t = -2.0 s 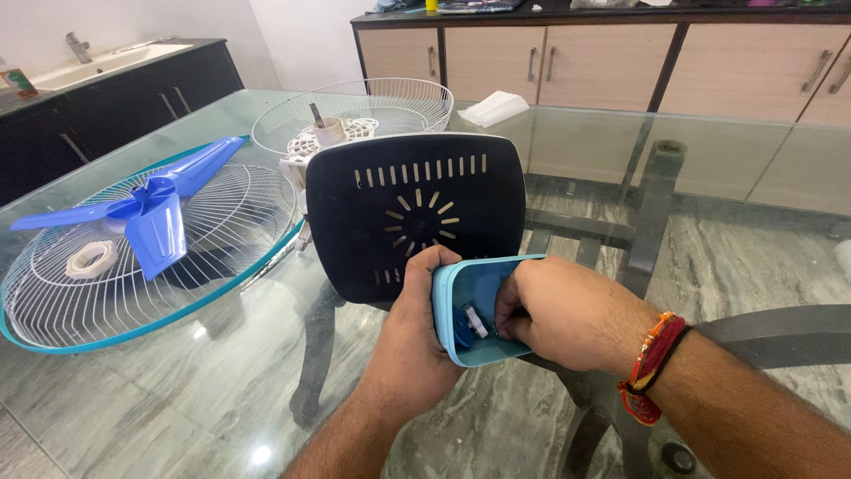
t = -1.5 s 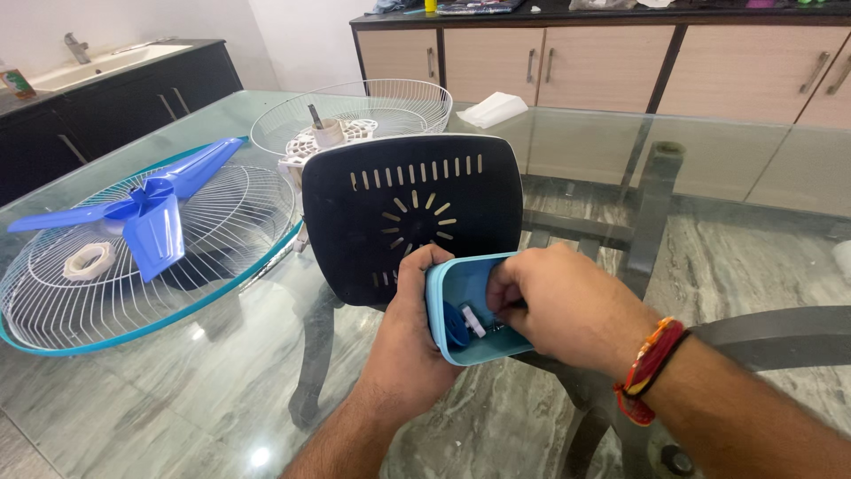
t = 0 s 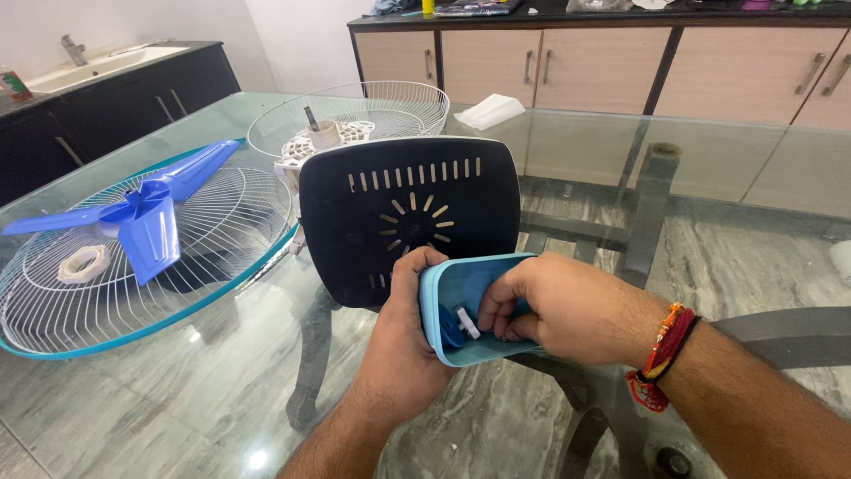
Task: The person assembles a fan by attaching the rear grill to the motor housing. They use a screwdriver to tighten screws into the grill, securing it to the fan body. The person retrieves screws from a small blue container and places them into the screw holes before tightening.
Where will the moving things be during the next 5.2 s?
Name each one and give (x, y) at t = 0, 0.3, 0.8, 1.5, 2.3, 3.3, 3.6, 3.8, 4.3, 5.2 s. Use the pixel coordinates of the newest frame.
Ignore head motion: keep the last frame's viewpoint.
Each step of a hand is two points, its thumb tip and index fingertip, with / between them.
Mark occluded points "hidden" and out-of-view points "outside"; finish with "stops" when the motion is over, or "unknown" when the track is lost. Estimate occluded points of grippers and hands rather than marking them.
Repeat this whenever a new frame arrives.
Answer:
light blue plastic container: (473, 310) (474, 307) (477, 310) (458, 279) (547, 269) (652, 262) stops
fan base with black vented plate: (410, 222) (410, 222) (410, 222) (410, 222) (410, 222) (405, 223) (436, 221) (466, 219) (451, 173) (483, 188)
small metal screw: hidden hidden hidden hidden hidden hidden hidden hidden (462, 304) (444, 304)
left hand: (484, 348)/(439, 255) (482, 347)/(439, 254) (487, 349)/(445, 250) (482, 332)/(416, 248) (498, 353)/(425, 237) (340, 262)/(314, 235) (373, 271)/(360, 250) (404, 281)/(396, 262) (393, 262)/(411, 256) (423, 279)/(425, 259)
right hand: (508, 339)/(485, 329) (520, 323)/(484, 313) (508, 333)/(490, 328) (492, 302)/(482, 290) (577, 254)/(576, 250) (547, 262)/(560, 256) (538, 250)/(549, 242) (488, 302)/(485, 296) (467, 311)/(465, 313) (456, 315)/(450, 310)

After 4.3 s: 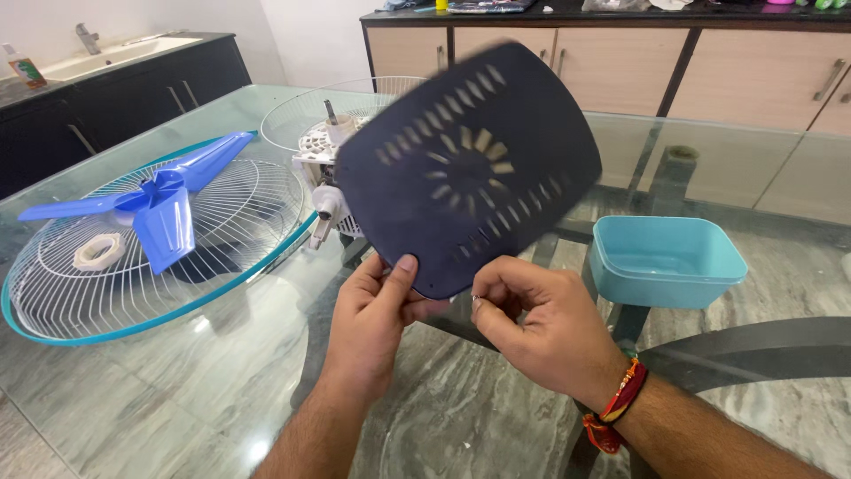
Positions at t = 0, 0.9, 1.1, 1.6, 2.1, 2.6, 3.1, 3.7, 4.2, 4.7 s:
fan base with black vented plate: (468, 170) (499, 186) (502, 190) (496, 191) (490, 187) (469, 188) (481, 204) (486, 205) stops
green-handled screwdriver: hidden hidden hidden hidden hidden (568, 357) (489, 314) (481, 315) stops
small metal screw: (475, 301) (456, 300) (457, 302) (457, 299) (449, 294) (427, 287) (423, 289) (426, 290) (430, 289) (432, 286)
left hand: (407, 257)/(425, 252) (436, 275)/(438, 255) (441, 278)/(439, 258) (441, 276)/(437, 253) (431, 270)/(432, 252) (413, 261)/(409, 237) (413, 261)/(409, 241) (420, 265)/(414, 240) (426, 270)/(412, 238) (426, 283)/(414, 233)
right hand: (480, 307)/(477, 310) (468, 312)/(462, 307) (466, 309)/(462, 305) (467, 308)/(464, 295) (484, 301)/(476, 279) (573, 375)/(578, 355) (479, 320)/(475, 304) (473, 322)/(476, 310) (467, 319)/(473, 308) (480, 326)/(476, 302)

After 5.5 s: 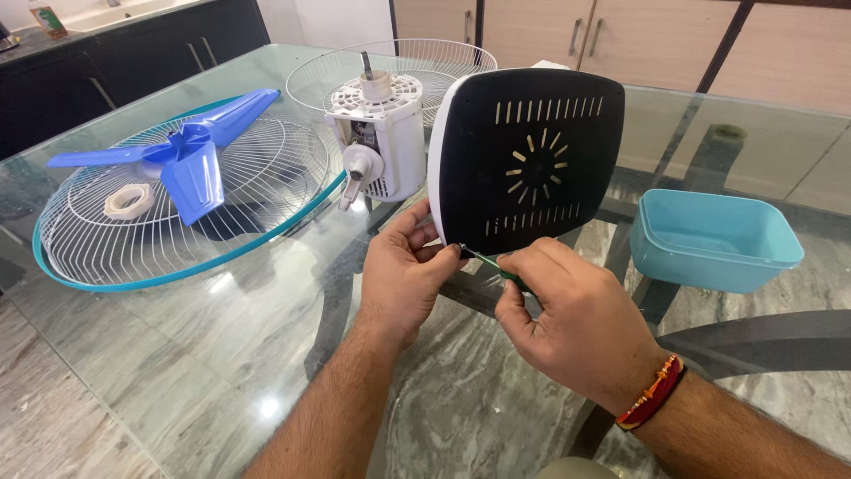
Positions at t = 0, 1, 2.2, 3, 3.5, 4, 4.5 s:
green-handled screwdriver: (507, 274) (509, 272) (512, 265) (512, 270) (513, 269) (517, 270) (524, 271)
right hand: (506, 288)/(503, 267) (506, 288)/(522, 284) (504, 279)/(519, 277) (509, 284)/(514, 273) (511, 285)/(527, 273) (509, 278)/(522, 264) (517, 273)/(526, 271)

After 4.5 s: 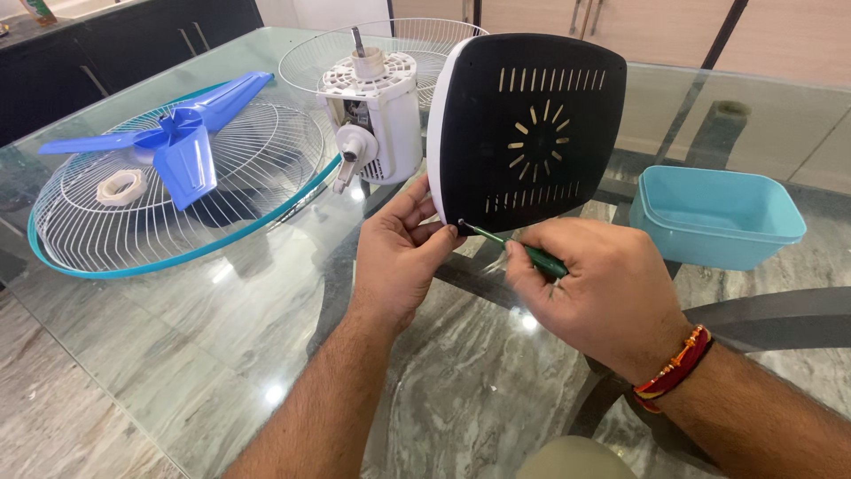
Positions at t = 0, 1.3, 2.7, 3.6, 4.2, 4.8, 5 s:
green-handled screwdriver: (521, 250) (507, 239) (510, 240) (499, 247) (506, 250) (498, 236) (496, 235)
right hand: (514, 252)/(523, 250) (515, 259)/(511, 238) (503, 247)/(507, 230) (498, 265)/(506, 251) (499, 265)/(508, 255) (511, 260)/(505, 241) (509, 261)/(501, 240)

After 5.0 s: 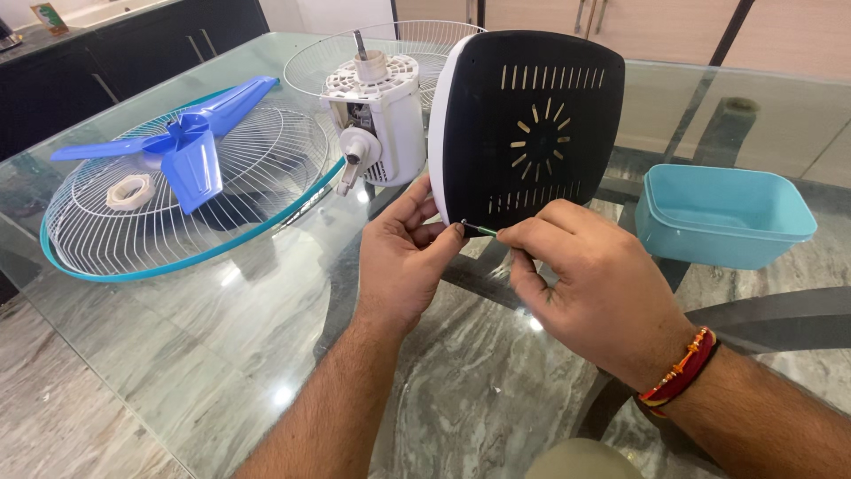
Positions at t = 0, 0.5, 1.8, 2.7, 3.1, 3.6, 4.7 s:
fan base with black vented plate: (532, 134) (535, 133) (532, 130) (541, 134) (545, 136) (544, 137) (508, 138)
green-handled screwdriver: (500, 236) (508, 244) (505, 239) (530, 220) (520, 227) (512, 232) (529, 245)
small metal screw: (464, 222) (467, 221) (470, 220) (477, 225) (491, 236) hidden hidden
left hand: (462, 223)/(439, 166) (462, 228)/(447, 169) (465, 226)/(445, 165) (467, 233)/(451, 177) (476, 234)/(464, 194) (484, 240)/(470, 197) (434, 222)/(412, 168)
right hand: (514, 261)/(505, 240) (511, 263)/(515, 246) (509, 251)/(521, 254) (515, 236)/(507, 235) (504, 250)/(504, 244) (506, 249)/(509, 242) (516, 255)/(515, 250)

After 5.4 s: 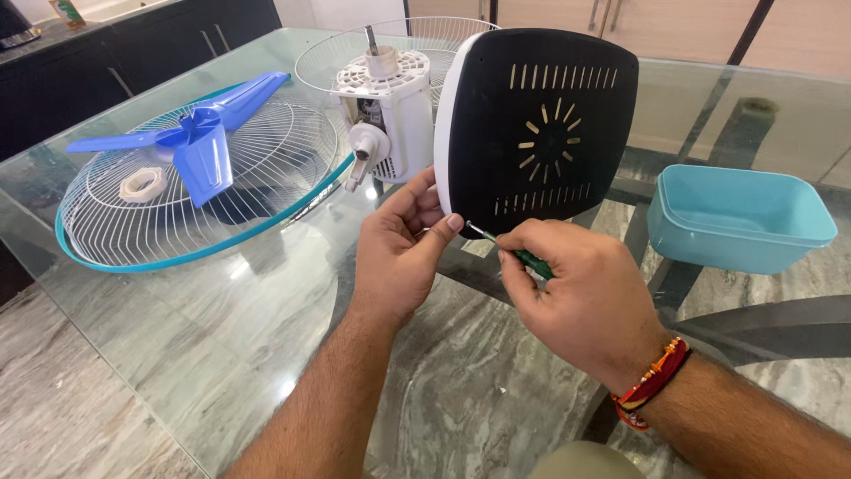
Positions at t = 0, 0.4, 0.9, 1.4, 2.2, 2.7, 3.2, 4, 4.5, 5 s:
light blue plastic container: (741, 218) (741, 218) (741, 218) (741, 218) (741, 218) (741, 218) (717, 211) (523, 230) (497, 214) (527, 238)
fan base with black vented plate: (541, 134) (543, 136) (547, 137) (549, 135) (469, 157) (448, 155) (459, 151) stops
green-handled screwdriver: (515, 251) (519, 254) (504, 244) (505, 243) (566, 211) (570, 256) (611, 275) hidden hidden hidden
small metal screw: (468, 224) (472, 226) (480, 227) (479, 225) hidden hidden hidden (387, 229) stops
left hand: (456, 219)/(443, 169) (461, 222)/(448, 173) (465, 224)/(454, 173) (465, 223)/(456, 171) (406, 197)/(341, 153) (402, 218)/(337, 152) (464, 216)/(437, 141) (517, 304)/(492, 192) (477, 287)/(449, 177) (508, 274)/(489, 180)
right hand: (505, 257)/(501, 247) (509, 261)/(508, 249) (503, 254)/(510, 253) (508, 248)/(508, 246) (571, 216)/(567, 204) (590, 262)/(563, 232) (677, 245)/(676, 218) (508, 310)/(502, 271) (597, 261)/(604, 251) (609, 216)/(599, 205)

